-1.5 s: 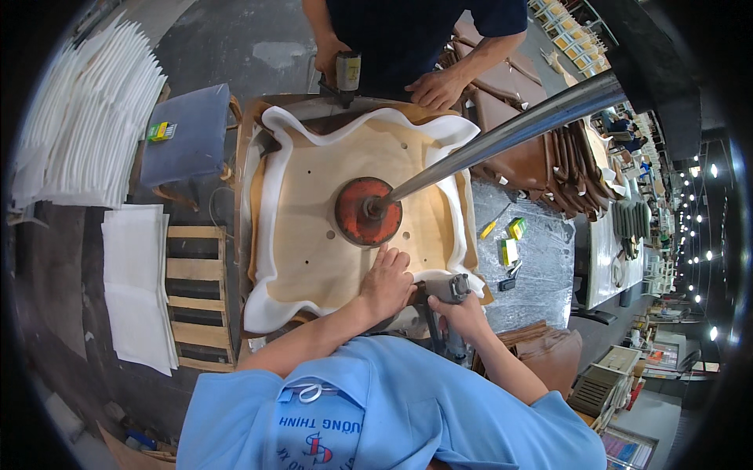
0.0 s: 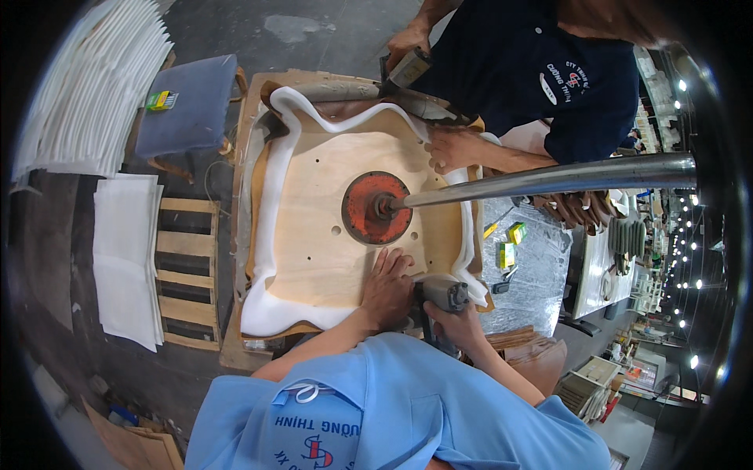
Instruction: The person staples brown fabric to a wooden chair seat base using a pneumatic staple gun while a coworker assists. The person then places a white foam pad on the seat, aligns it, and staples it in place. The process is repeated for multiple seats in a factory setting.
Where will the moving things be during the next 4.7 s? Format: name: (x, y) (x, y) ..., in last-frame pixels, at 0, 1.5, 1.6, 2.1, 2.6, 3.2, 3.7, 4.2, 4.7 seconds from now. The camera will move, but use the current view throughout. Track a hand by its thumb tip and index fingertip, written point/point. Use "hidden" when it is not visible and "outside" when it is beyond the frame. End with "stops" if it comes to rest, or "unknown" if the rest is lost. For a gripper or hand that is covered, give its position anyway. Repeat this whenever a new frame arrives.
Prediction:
grey pneumatic staple gun: (442, 298) (428, 322) (427, 323) (393, 331) (381, 315) (379, 317) (438, 343) (447, 308) (440, 299)
left hand: (413, 286)/(410, 282) (340, 306)/(331, 300) (342, 305)/(334, 300) (351, 296)/(340, 293) (355, 293)/(343, 293) (353, 281)/(345, 281) (406, 293)/(398, 283) (409, 286)/(407, 282) (409, 287)/(407, 283)
right hand: (427, 306)/(432, 302) (409, 327)/(427, 304) (410, 328)/(427, 305) (369, 334)/(378, 321) (359, 315)/(366, 313) (355, 321)/(366, 307) (421, 341)/(428, 325) (429, 309)/(431, 303) (424, 305)/(428, 297)

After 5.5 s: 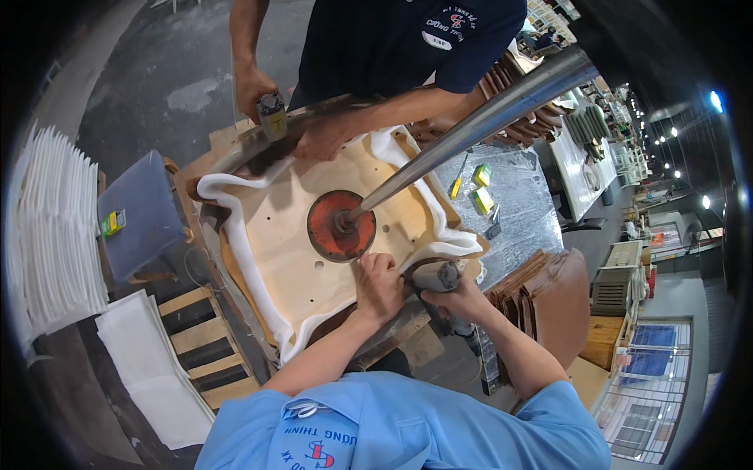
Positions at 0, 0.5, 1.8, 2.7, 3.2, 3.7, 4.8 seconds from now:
grey pneumatic staple gun: (437, 281) (431, 272) (429, 283) (420, 277) (423, 284) (414, 286) (414, 291)
left hand: (402, 279)/(397, 279) (400, 283)/(392, 281) (393, 283)/(388, 280) (387, 294)/(379, 285) (389, 287)/(382, 285) (386, 288)/(378, 286) (377, 294)/(373, 291)
right hand: (424, 293)/(427, 286) (415, 284)/(421, 275) (415, 295)/(419, 288) (405, 290)/(412, 285) (409, 294)/(413, 289) (400, 296)/(404, 288) (399, 303)/(403, 292)

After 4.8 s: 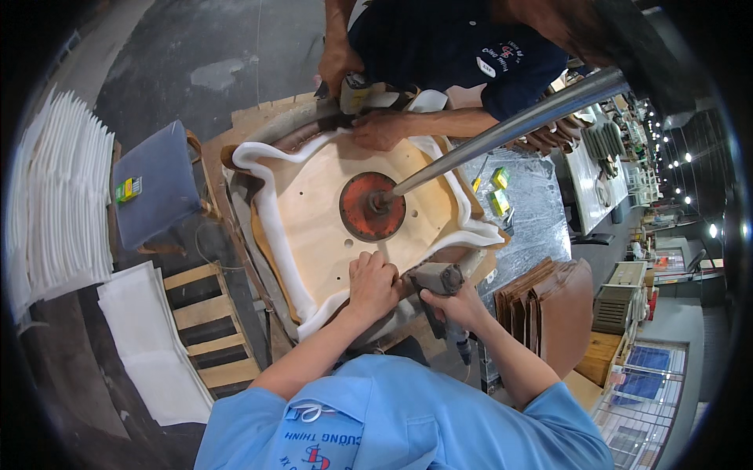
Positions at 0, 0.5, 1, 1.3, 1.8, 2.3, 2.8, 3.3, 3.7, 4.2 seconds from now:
grey pneumatic staple gun: (437, 283) (430, 288) (427, 294) (427, 292) (425, 299) (431, 306) (425, 299) (422, 300) (438, 318) (435, 305)
left hand: (398, 284)/(395, 281) (397, 282)/(396, 277) (393, 285)/(391, 282) (391, 282)/(392, 279) (381, 278)/(383, 276) (394, 286)/(391, 283) (392, 282)/(391, 280) (383, 273)/(390, 270) (376, 297)/(384, 290) (390, 338)/(400, 307)
right hand: (422, 293)/(425, 283) (416, 298)/(418, 287) (412, 306)/(413, 288) (410, 302)/(413, 285) (406, 308)/(409, 294) (410, 315)/(415, 297) (407, 307)/(411, 289) (403, 307)/(408, 298) (419, 322)/(435, 291) (419, 312)/(438, 286)

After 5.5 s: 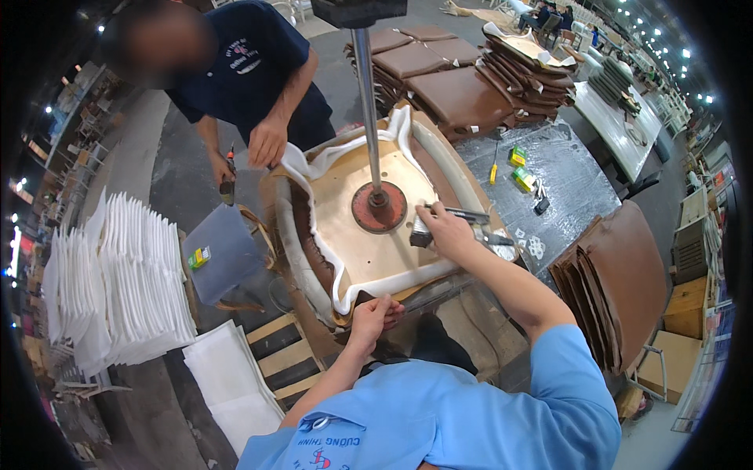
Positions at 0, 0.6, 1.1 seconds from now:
left hand: (386, 293)/(396, 304) (396, 296)/(417, 310) (395, 290)/(409, 302)
right hand: (435, 241)/(420, 207) (444, 284)/(440, 300) (431, 274)/(427, 294)

